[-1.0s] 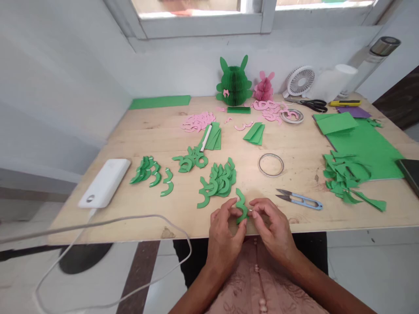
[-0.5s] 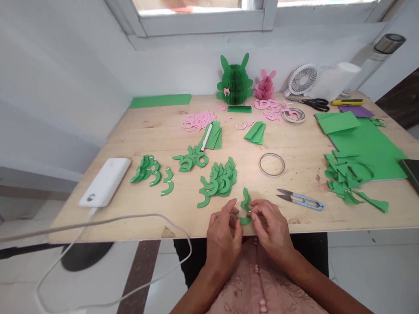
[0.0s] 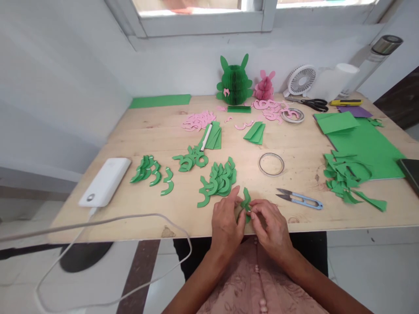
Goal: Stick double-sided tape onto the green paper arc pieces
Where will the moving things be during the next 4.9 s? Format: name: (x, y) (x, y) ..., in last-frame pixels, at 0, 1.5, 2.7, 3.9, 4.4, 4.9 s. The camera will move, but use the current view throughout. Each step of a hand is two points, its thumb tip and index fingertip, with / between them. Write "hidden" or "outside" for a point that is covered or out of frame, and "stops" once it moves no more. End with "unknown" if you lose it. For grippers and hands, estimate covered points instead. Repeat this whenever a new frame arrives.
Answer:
right hand: (254, 215)/(251, 218) (255, 211)/(253, 215) (255, 200)/(253, 203) (252, 198)/(253, 202) stops

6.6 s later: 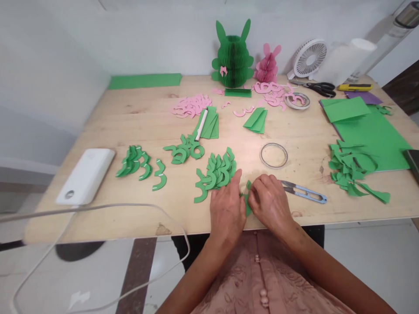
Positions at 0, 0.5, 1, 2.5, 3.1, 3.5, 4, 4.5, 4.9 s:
left hand: (239, 198)/(240, 172) (244, 193)/(244, 166) (243, 192)/(245, 167) (245, 190)/(246, 166) stops
right hand: (254, 190)/(253, 195) (255, 191)/(254, 196) (256, 189)/(254, 195) (257, 190)/(256, 197) (258, 188)/(258, 196) (257, 188)/(258, 195) (259, 188)/(259, 194) (262, 187)/(263, 192) (261, 187)/(258, 190)

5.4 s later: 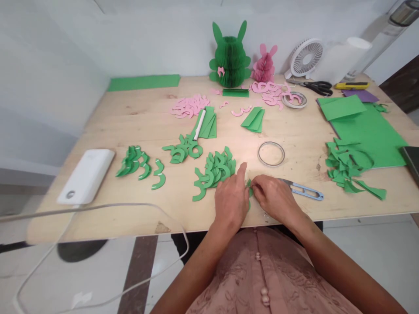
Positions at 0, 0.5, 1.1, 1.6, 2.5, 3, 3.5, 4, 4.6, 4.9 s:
right hand: (256, 186)/(255, 191) (256, 186)/(255, 192) (255, 186)/(255, 193) (254, 186)/(254, 191) (254, 185)/(254, 190) (258, 185)/(257, 191) (258, 196)/(253, 197) (257, 200)/(250, 195) stops

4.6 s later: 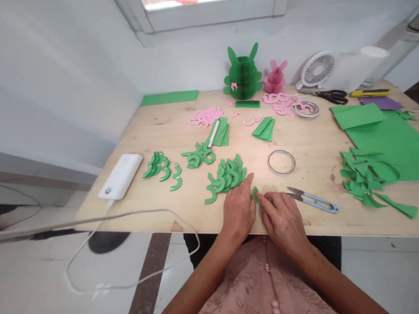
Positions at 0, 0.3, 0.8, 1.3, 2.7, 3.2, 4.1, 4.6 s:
green paper double-arc piece: (255, 196) (256, 196) (255, 198) (256, 200) (254, 201) (253, 205) (257, 213) (258, 205)
left hand: (250, 199)/(252, 175) (250, 200)/(252, 175) (249, 202)/(250, 178) (248, 200)/(247, 179) (248, 204)/(247, 180) (249, 205)/(248, 185) (255, 213)/(259, 193) (250, 207)/(250, 185)
right hand: (263, 208)/(256, 196) (263, 208)/(256, 196) (263, 209)/(256, 198) (268, 208)/(260, 198) (264, 207)/(257, 198) (270, 201)/(261, 192) (266, 195)/(262, 198) (274, 196)/(271, 198)

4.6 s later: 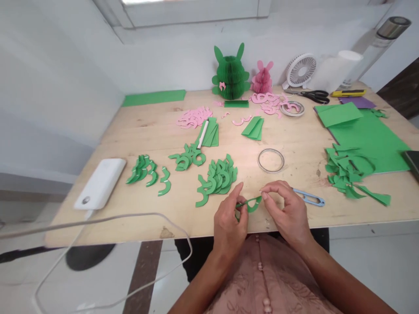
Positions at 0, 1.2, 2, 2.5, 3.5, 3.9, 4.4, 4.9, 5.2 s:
green paper double-arc piece: (249, 204) (247, 204) (242, 191) (244, 187) (246, 193) (245, 193) (244, 193) stops
left hand: (242, 207)/(241, 184) (244, 207)/(242, 191) (247, 200)/(237, 185) (247, 200)/(235, 184) (246, 203)/(236, 184) (246, 203)/(234, 184) stops
right hand: (265, 194)/(262, 196) (253, 199)/(249, 201) (256, 202)/(252, 205) (255, 202)/(250, 204) (255, 201)/(250, 204) (253, 201)/(249, 204) (252, 203)/(246, 203) (252, 203)/(244, 200) (252, 203)/(243, 201)

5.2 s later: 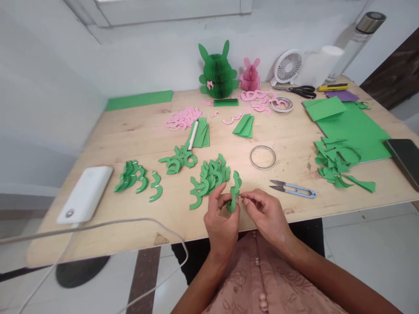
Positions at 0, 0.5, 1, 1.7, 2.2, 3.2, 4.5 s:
green paper double-arc piece: (234, 191) (235, 191) (235, 190) (245, 192) (248, 189) (250, 206) (255, 188)
left hand: (237, 201)/(225, 185) (238, 201)/(225, 185) (241, 200)/(226, 186) (243, 202)/(234, 192) (246, 204)/(238, 192) (251, 207)/(249, 204) (250, 210)/(257, 199)
right hand: (245, 201)/(237, 199) (247, 202)/(238, 200) (248, 204)/(242, 198) (251, 199)/(250, 204) (251, 198)/(251, 204) (252, 209)/(251, 215) (280, 183)/(276, 182)

